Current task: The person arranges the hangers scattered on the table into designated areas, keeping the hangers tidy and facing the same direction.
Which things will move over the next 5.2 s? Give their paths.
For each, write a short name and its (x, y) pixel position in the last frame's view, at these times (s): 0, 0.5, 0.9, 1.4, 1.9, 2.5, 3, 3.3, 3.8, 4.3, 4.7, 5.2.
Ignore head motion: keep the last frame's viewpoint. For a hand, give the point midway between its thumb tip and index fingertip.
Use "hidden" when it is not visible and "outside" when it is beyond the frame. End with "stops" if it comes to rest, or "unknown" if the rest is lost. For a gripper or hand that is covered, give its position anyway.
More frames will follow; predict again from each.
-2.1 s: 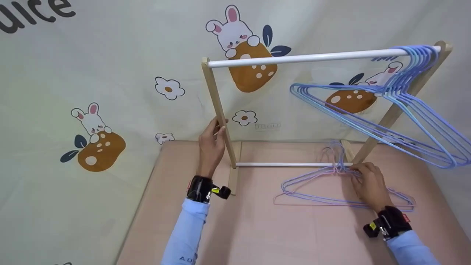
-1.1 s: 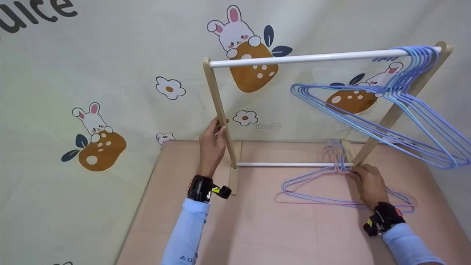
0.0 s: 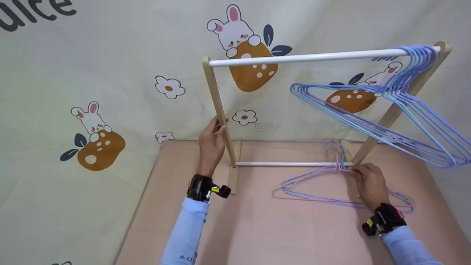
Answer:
pink wire hanger: (341, 187) (340, 184) (339, 182) (339, 179) (340, 172) (342, 167) (347, 158) (352, 152) (363, 139) (375, 126) (385, 113) (389, 103)
right hand: (349, 174) (349, 172) (350, 172) (348, 170) (349, 167) (352, 162) (360, 155) (369, 149) (386, 136) (403, 123) (416, 113) (423, 102)

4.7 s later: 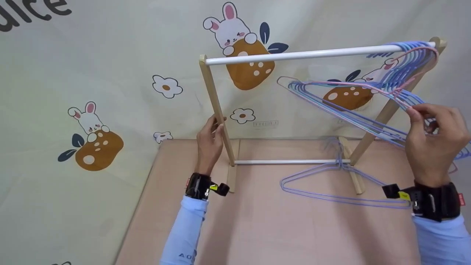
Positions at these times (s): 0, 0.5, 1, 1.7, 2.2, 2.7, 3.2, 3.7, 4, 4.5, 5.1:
pink wire hanger: (381, 110) (385, 100) (376, 101) (371, 110) stops
right hand: (412, 109) (419, 97) (406, 94) (397, 102) (387, 110) (347, 139) (336, 154) (342, 165) (344, 168) (344, 171) (348, 171)

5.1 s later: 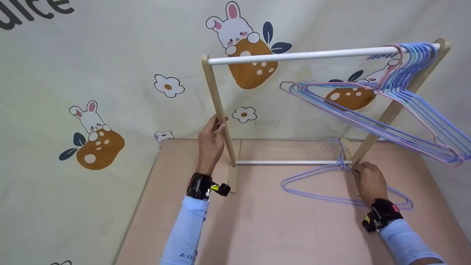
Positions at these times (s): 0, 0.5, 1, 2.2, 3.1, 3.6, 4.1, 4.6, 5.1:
blue wire hanger: (344, 183) (344, 184) (344, 183) (344, 178) (345, 168) (346, 165) (348, 162) (352, 157) (364, 144)
right hand: (350, 172) (351, 171) (352, 171) (353, 167) (353, 161) (353, 159) (354, 158) (361, 153) (374, 140)

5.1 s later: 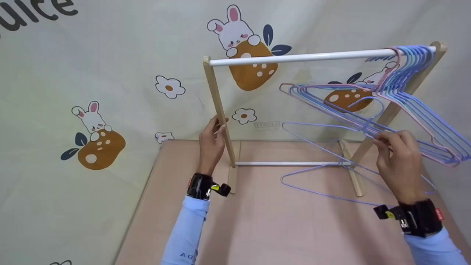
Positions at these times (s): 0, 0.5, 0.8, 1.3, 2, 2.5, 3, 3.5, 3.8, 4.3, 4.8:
blue wire hanger: (362, 145) (375, 128) (381, 118) (385, 103) (366, 114) stops
right hand: (373, 141) (391, 124) (400, 113) (405, 97) (380, 101) (384, 107) (366, 132) (354, 152) (353, 160) (357, 165) (358, 172)

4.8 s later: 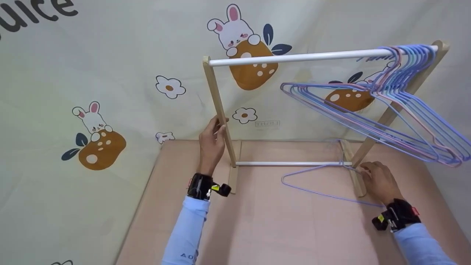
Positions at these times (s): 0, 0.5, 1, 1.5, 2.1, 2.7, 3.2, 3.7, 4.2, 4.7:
blue wire hanger: (344, 184) (344, 184) (344, 185) (344, 185) (343, 185) (342, 181) (337, 173) (333, 170) (332, 162) (332, 155)
right hand: (359, 172) (359, 177) (358, 177) (359, 178) (359, 178) (358, 171) (353, 165) (350, 163) (348, 158) (351, 151)

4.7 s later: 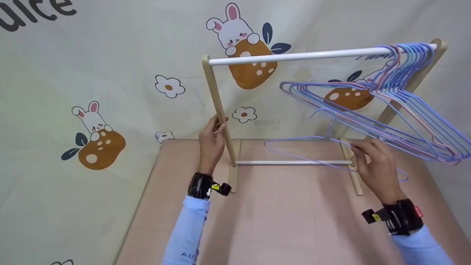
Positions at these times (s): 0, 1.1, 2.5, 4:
blue wire hanger: (332, 153) (360, 126) (366, 106) (359, 115)
right hand: (350, 149) (387, 124) (393, 105) (391, 124)

